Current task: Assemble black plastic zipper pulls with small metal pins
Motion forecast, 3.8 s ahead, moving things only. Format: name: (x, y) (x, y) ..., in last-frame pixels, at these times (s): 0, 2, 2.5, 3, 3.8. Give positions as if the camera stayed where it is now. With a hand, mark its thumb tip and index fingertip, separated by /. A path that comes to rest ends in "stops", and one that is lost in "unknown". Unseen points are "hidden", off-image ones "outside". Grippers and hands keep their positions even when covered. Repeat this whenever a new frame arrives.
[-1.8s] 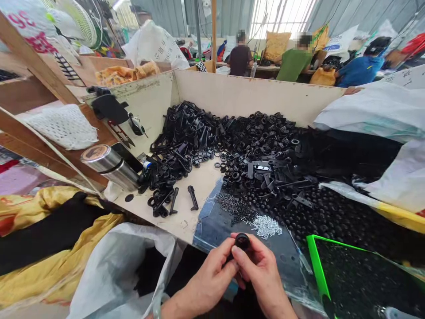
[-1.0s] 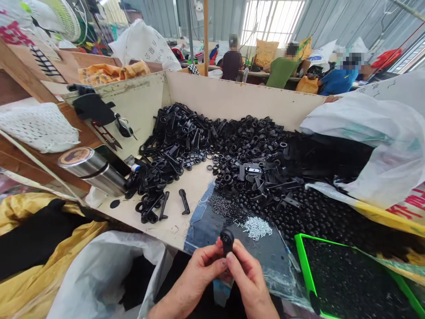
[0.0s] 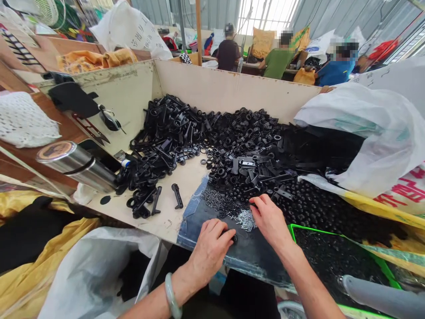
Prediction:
small silver screw: hidden hidden hidden (251, 232) (241, 243)

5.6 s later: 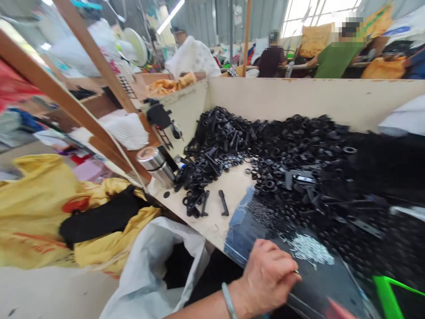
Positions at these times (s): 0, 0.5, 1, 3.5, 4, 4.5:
black plastic pull with round head: hidden (284, 269) (289, 268) (216, 260) hidden hidden
left hand: (300, 280)/(294, 276) (293, 271)/(293, 269) (291, 269)/(291, 274) (219, 265)/(223, 259) (186, 206)/(188, 191) (221, 182)/(218, 177)

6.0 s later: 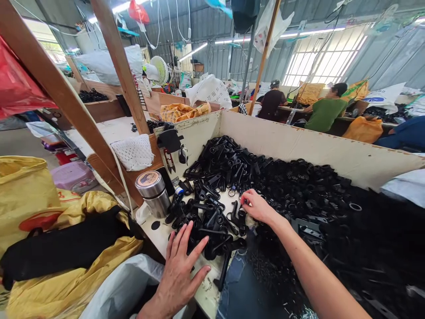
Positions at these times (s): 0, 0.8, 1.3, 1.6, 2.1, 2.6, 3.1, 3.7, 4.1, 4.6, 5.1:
left hand: (203, 259)/(208, 237) (204, 261)/(207, 243) (203, 262)/(205, 242) (198, 265)/(202, 247) (191, 220)/(197, 209) (202, 197)/(203, 185) (211, 247)/(217, 231) (225, 260)/(228, 250) (183, 239)/(178, 220) (194, 239)/(191, 218) (187, 239)/(183, 219)
right hand: (239, 205)/(240, 201) (246, 215)/(244, 205) (244, 222)/(232, 210) (248, 206)/(239, 194) (228, 203)/(229, 202) (230, 208)/(229, 209) (220, 195)/(223, 195) (199, 189)/(203, 184) (202, 192)/(204, 186) (227, 240)/(222, 218) (185, 193)/(187, 186)

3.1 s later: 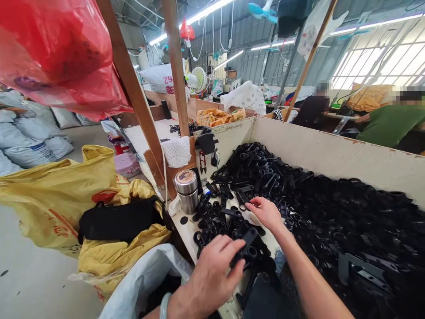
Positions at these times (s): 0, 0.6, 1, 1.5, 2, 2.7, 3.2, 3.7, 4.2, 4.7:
bunch of black plastic levers: (229, 232) (228, 235) (226, 235) (232, 238) (231, 236) (234, 240) (233, 244) (239, 247) stops
left hand: (239, 259)/(247, 243) (252, 277)/(257, 267) (210, 242)/(207, 222) (220, 244)/(218, 223) (214, 243)/(211, 221) (218, 243)/(213, 220) (217, 245)/(218, 224) (264, 253)/(267, 253) outside outside
right hand: (247, 205)/(250, 205) (226, 194)/(231, 190) (229, 198)/(231, 192) (256, 255)/(251, 230) (212, 196)/(214, 190) (240, 197)/(239, 199) (266, 259)/(251, 251) outside outside outside

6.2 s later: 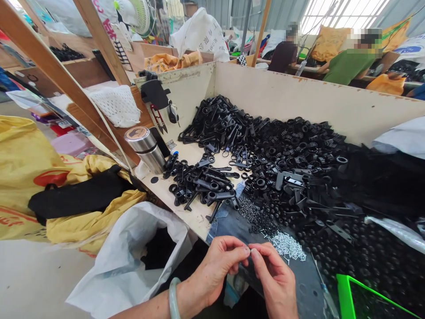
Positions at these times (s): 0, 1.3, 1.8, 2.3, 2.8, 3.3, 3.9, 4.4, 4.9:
black plastic pull with ring end: (221, 195) (221, 195) (228, 195) (237, 202) (246, 249) (248, 246) (244, 245) stops
left hand: (252, 249)/(248, 255) (246, 250)/(242, 256) (227, 203)/(225, 199) (240, 216)/(238, 202) (253, 256)/(246, 246) (251, 255)/(250, 237) (251, 258)/(252, 245) (252, 253)/(246, 250) (248, 253)/(246, 251)
right hand: (253, 252)/(250, 248) (250, 255)/(247, 248) (250, 259)/(248, 255) (253, 258)/(251, 255) (265, 252)/(261, 246) (259, 256)/(255, 252) (252, 259)/(248, 251) (251, 264)/(243, 252) (249, 265)/(244, 256)

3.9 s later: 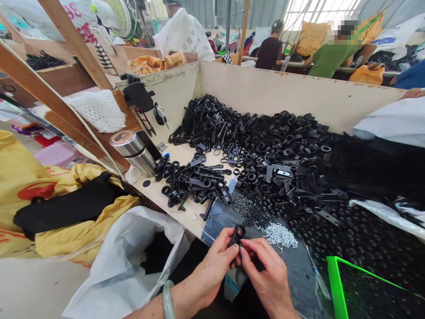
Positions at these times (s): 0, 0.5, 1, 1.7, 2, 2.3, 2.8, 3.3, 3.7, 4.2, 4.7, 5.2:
black plastic pull with ring end: (236, 237) (236, 238) (236, 239) (235, 239) (236, 238) (236, 239) (235, 239) (235, 239) (237, 242) (235, 243) (231, 243) (240, 220)
left hand: (243, 249)/(244, 238) (244, 245)/(240, 242) (241, 246)/(240, 244) (243, 248)/(239, 243) (242, 249)/(239, 243) (241, 250)/(239, 243) (239, 252)/(239, 243) (235, 254)/(239, 241) (237, 264)/(240, 243) (240, 262)/(238, 247) (240, 244)/(238, 242) (249, 218)/(242, 220)
right hand: (245, 250)/(240, 243) (244, 255)/(236, 245) (243, 256)/(238, 249) (244, 257)/(239, 247) (244, 260)/(240, 247) (242, 260)/(240, 248) (241, 255)/(238, 248) (242, 252)/(238, 245) (241, 252)/(239, 251) (246, 265)/(232, 245) (286, 252)/(280, 236) (320, 195)/(323, 192)

